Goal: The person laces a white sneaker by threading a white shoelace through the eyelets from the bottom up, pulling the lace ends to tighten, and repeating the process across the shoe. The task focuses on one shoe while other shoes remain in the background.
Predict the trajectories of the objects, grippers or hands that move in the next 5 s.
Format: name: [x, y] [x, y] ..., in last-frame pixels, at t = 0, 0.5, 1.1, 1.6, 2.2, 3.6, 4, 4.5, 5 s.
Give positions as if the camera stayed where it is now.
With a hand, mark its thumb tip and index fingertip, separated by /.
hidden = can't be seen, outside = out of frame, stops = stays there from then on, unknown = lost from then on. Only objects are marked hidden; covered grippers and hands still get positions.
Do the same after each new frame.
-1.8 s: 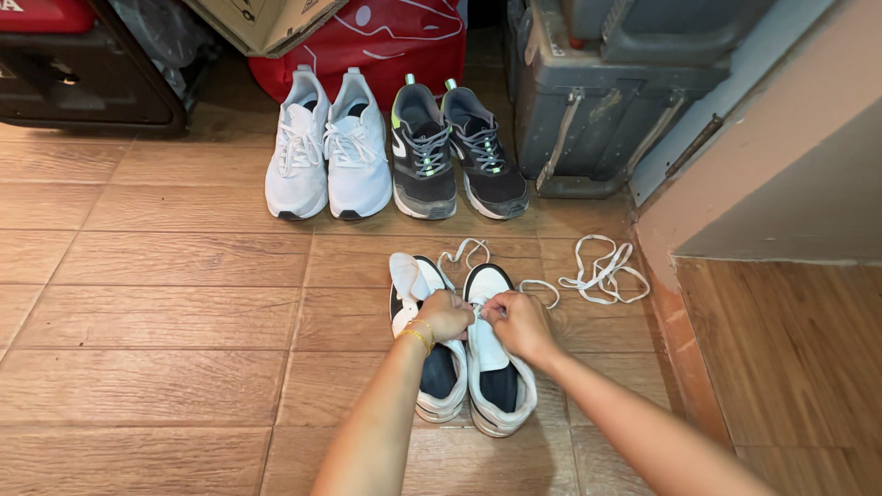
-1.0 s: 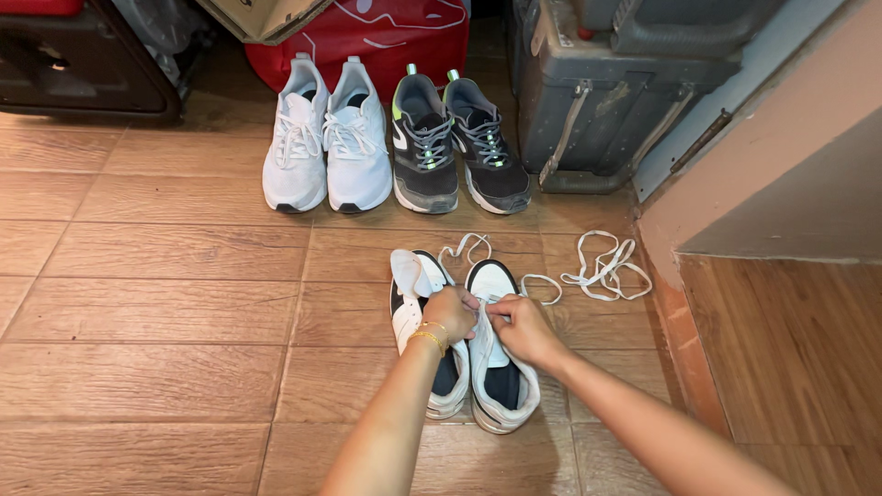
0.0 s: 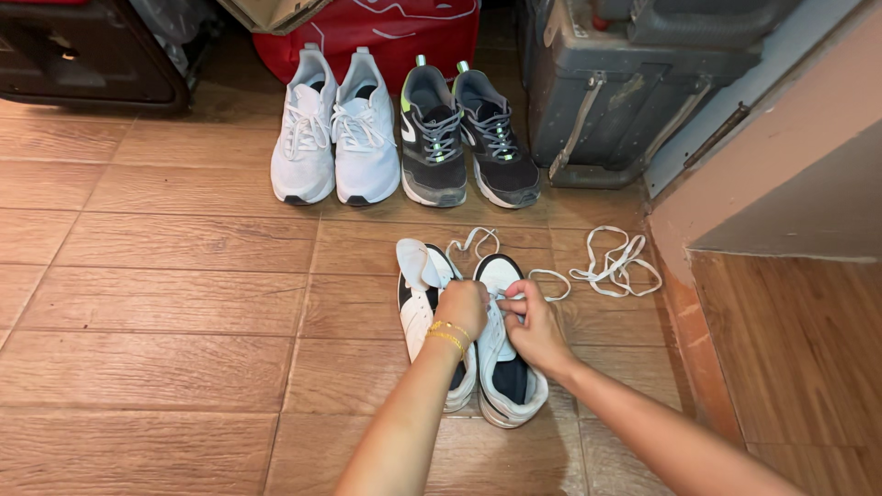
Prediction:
white sneaker with black trim: [506, 342] [509, 346] [507, 352] [507, 346] [511, 351] [514, 348] [522, 353] [508, 344] [510, 341]
white shoelace: [493, 296] [498, 300] [384, 279] [400, 314] [473, 293] [471, 290] [478, 289] [477, 289] [477, 282]
left hand: [483, 304]/[486, 300] [492, 310]/[482, 303] [231, 241]/[212, 250] [245, 265]/[232, 259] [484, 325]/[483, 317] [491, 314]/[489, 311] [499, 309]/[484, 309] [474, 312]/[473, 308] [488, 309]/[487, 293]
right hand: [510, 314]/[510, 296] [499, 323]/[509, 320] [494, 329]/[510, 331] [525, 321]/[526, 306] [518, 356]/[526, 296] [512, 300]/[508, 301] [519, 329]/[518, 310] [528, 306]/[534, 299] [519, 313]/[525, 297]

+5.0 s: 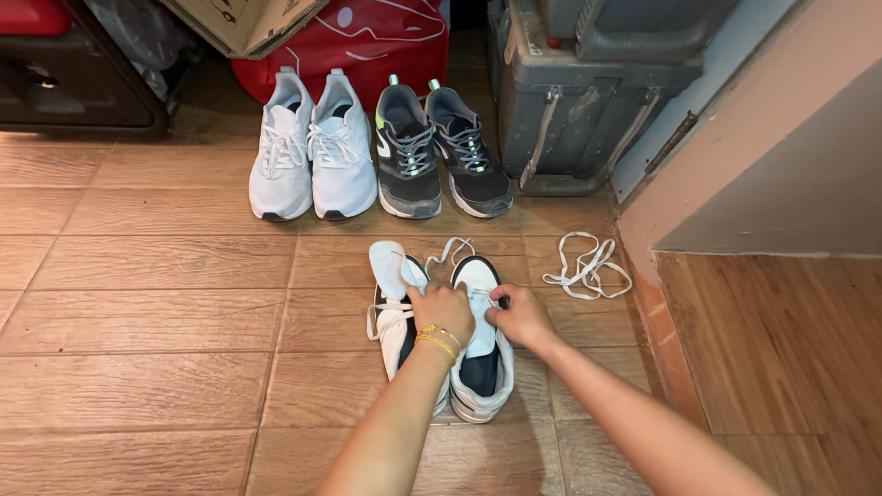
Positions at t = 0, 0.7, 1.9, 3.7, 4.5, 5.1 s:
white sneaker with black trim: [481, 339] [484, 319] [481, 339] stops
white shoelace: [448, 284] [440, 285] [474, 268] [453, 216] [444, 291] [443, 294]
left hand: [459, 309]/[458, 294] [462, 305]/[464, 297] [471, 246]/[467, 236] outside [483, 302]/[485, 298] [480, 303]/[485, 300]
right hand: [490, 312]/[495, 296] [405, 403]/[388, 372] [474, 269]/[473, 269] [489, 318]/[502, 307] [505, 311]/[492, 306] [507, 308]/[495, 299]

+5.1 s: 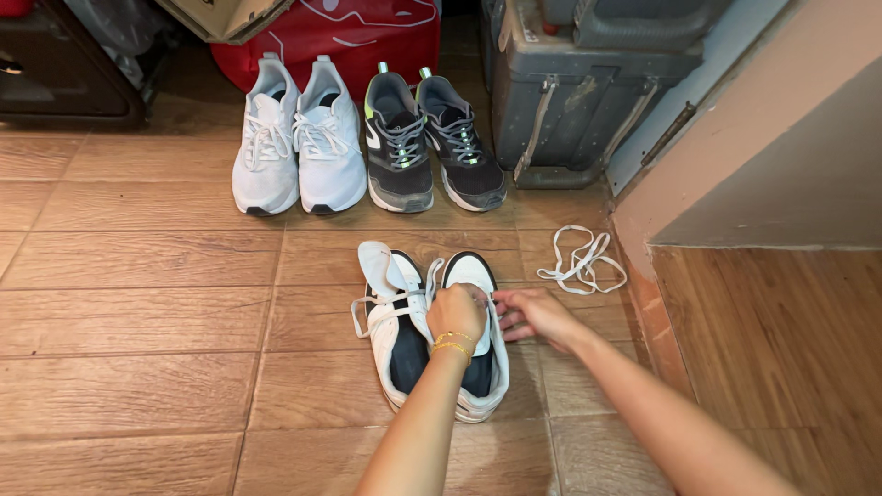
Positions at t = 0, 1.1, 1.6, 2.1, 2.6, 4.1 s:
white sneaker with black trim: [481, 336] [483, 316] [487, 317] [490, 325] [487, 330] [486, 331]
white shoelace: [438, 292] [499, 273] [513, 283] [530, 295] [550, 309] [553, 218]
left hand: [476, 302]/[481, 298] [460, 329]/[454, 266] [462, 323]/[447, 277] [485, 337]/[468, 290] [478, 296]/[484, 290] [493, 331]/[466, 298]
right hand: [505, 306]/[492, 296] [584, 254]/[568, 255] unknown

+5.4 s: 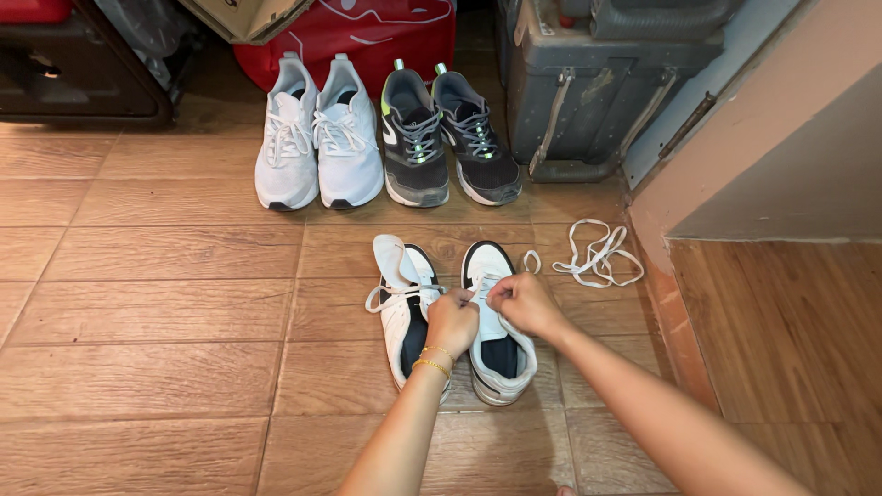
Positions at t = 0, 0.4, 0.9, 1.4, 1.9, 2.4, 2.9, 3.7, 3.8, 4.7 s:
white shoelace: [475, 289] [476, 289] [417, 281] [367, 274] [414, 290] [416, 288] [416, 289] [484, 285] stops
left hand: [470, 301]/[471, 296] [464, 297]/[469, 292] [295, 261]/[297, 259] [128, 244]/[129, 236] [453, 292]/[463, 283] [472, 301]/[470, 302] [471, 300]/[474, 301] [462, 319]/[457, 319] [463, 315]/[460, 317] [470, 285]/[466, 281]
right hand: [492, 301]/[493, 298] [487, 297]/[487, 296] [484, 301]/[494, 300] [484, 297]/[498, 295] [493, 329]/[510, 285] [502, 303]/[503, 282] [499, 295]/[500, 287] [507, 311]/[519, 308] [504, 312]/[518, 309] [496, 310]/[522, 319]

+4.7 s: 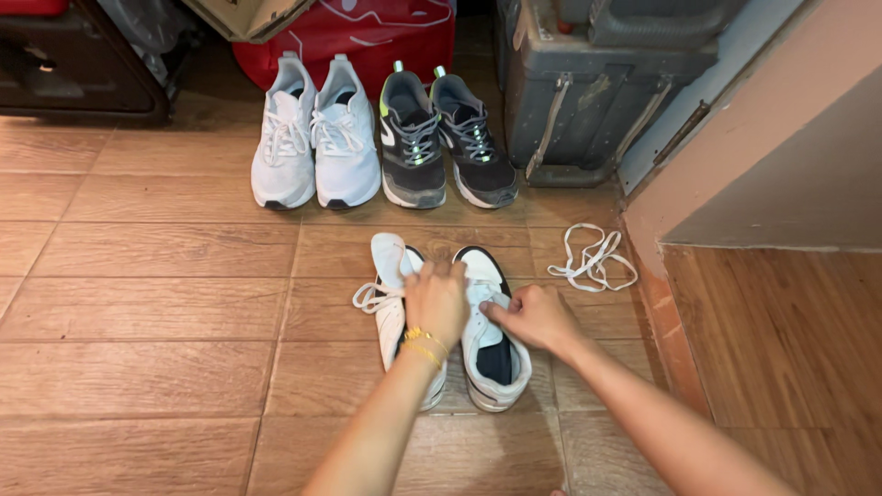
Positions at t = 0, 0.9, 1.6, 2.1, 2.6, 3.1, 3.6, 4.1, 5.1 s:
white shoelace: [475, 287] [457, 262] [544, 204] [526, 188] [456, 265] [427, 296] [432, 301] [437, 302] [442, 297]
left hand: [467, 285]/[463, 281] [469, 197]/[476, 199] [590, 117]/[623, 137] [606, 12]/[637, 21] unknown
right hand: [492, 310]/[518, 320] [482, 245]/[477, 248] outside [772, 11]/outside [494, 314]/[504, 296] [510, 301]/[502, 301] stops

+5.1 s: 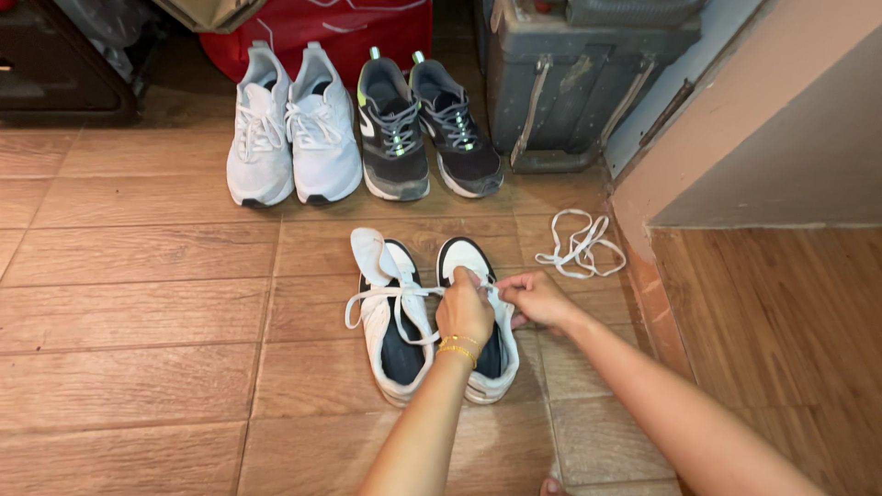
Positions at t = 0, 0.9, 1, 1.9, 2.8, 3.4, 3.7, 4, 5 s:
white shoelace: [430, 292] [434, 292] [433, 292] [425, 290] [422, 289] [429, 289] [507, 279] [555, 255] [609, 225]
left hand: [484, 290]/[470, 282] [487, 291]/[469, 285] [486, 291]/[471, 287] [487, 290]/[466, 279] [484, 304]/[484, 282] [492, 305]/[477, 278] [473, 306]/[470, 268] [457, 269]/[461, 238] [466, 328]/[466, 303]
right hand: [501, 293]/[492, 291] [501, 293]/[493, 292] [501, 293]/[491, 292] [499, 293]/[493, 289] [500, 291]/[501, 288] [509, 288]/[508, 291] [562, 250]/[548, 262] [680, 178]/[675, 191] [871, 51]/[855, 61]

